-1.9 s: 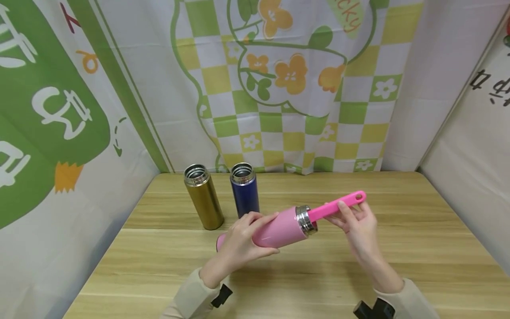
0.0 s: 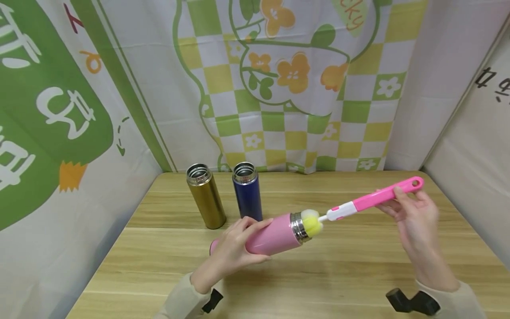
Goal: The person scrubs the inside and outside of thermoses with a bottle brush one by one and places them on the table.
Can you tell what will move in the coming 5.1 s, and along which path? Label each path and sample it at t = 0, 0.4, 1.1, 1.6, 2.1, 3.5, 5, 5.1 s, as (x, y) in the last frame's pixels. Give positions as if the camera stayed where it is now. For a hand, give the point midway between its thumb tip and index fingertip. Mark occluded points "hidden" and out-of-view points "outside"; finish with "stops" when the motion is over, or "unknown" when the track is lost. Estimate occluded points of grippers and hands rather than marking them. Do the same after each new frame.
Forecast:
pink thermos: (261, 238) (259, 240) (244, 239) (248, 239) (251, 239) (254, 234) (256, 229) (257, 230)
pink-handled yellow sponge bottle brush: (347, 209) (357, 208) (390, 200) (374, 199) (360, 198) (361, 192) (365, 201) (366, 197)
left hand: (265, 238) (263, 239) (249, 238) (250, 239) (253, 239) (259, 233) (254, 229) (254, 230)
right hand: (384, 187) (396, 185) (431, 185) (416, 183) (398, 180) (399, 176) (399, 180) (400, 180)

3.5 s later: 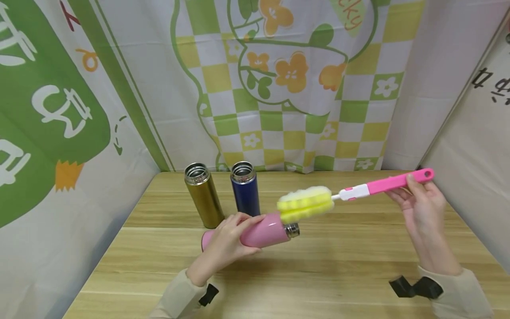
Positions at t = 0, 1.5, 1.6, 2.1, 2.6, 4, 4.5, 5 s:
pink thermos: (253, 233) (254, 229) (255, 230) (256, 236) (259, 237) (271, 230) (272, 222) (273, 219)
pink-handled yellow sponge bottle brush: (359, 191) (363, 200) (363, 197) (371, 194) (374, 193) (335, 188) (340, 209) (342, 226)
left hand: (257, 232) (252, 228) (252, 229) (253, 226) (246, 213) (250, 203) (250, 198) (252, 195)
right hand: (396, 175) (396, 179) (398, 179) (408, 181) (414, 184) (370, 178) (370, 193) (367, 203)

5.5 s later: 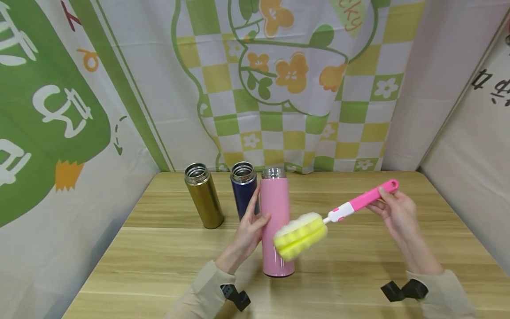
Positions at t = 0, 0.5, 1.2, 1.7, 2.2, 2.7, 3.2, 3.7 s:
pink thermos: (276, 222) (277, 232) (277, 235) (273, 232) (278, 235) (277, 231) (276, 225) (277, 226)
pink-handled yellow sponge bottle brush: (343, 211) (345, 185) (346, 168) (354, 168) (350, 166) (344, 183) (338, 212) (336, 221)
left hand: (257, 198) (260, 205) (262, 212) (259, 209) (260, 210) (260, 207) stops
right hand: (367, 188) (371, 160) (376, 147) (385, 150) (381, 151) (371, 163) (359, 184) (354, 190)

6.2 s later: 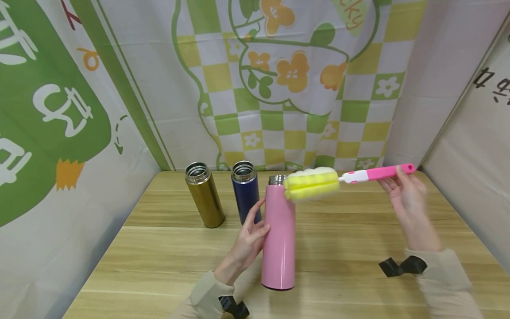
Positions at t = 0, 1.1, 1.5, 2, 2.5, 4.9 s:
pink thermos: (279, 234) (277, 223) (277, 222) (278, 225) (277, 230) (280, 234)
pink-handled yellow sponge bottle brush: (357, 176) (343, 208) (341, 222) (343, 207) (346, 186) hidden
right hand: (386, 168) (364, 185) (358, 191) (361, 181) (368, 168) unknown

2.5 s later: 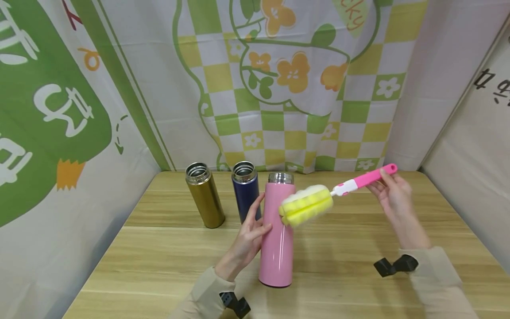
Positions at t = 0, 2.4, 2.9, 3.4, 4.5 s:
pink-handled yellow sponge bottle brush: (347, 187) hidden (348, 190) (345, 215) (346, 188)

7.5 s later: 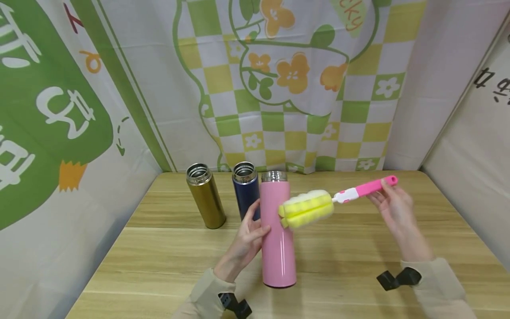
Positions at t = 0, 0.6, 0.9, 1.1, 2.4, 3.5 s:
pink thermos: (277, 230) (276, 225) (276, 223) (277, 224) (274, 224) (258, 186)
pink-handled yellow sponge bottle brush: (347, 195) (346, 222) (344, 232) (344, 228) hidden (355, 216)
right hand: (370, 180) (362, 199) stops

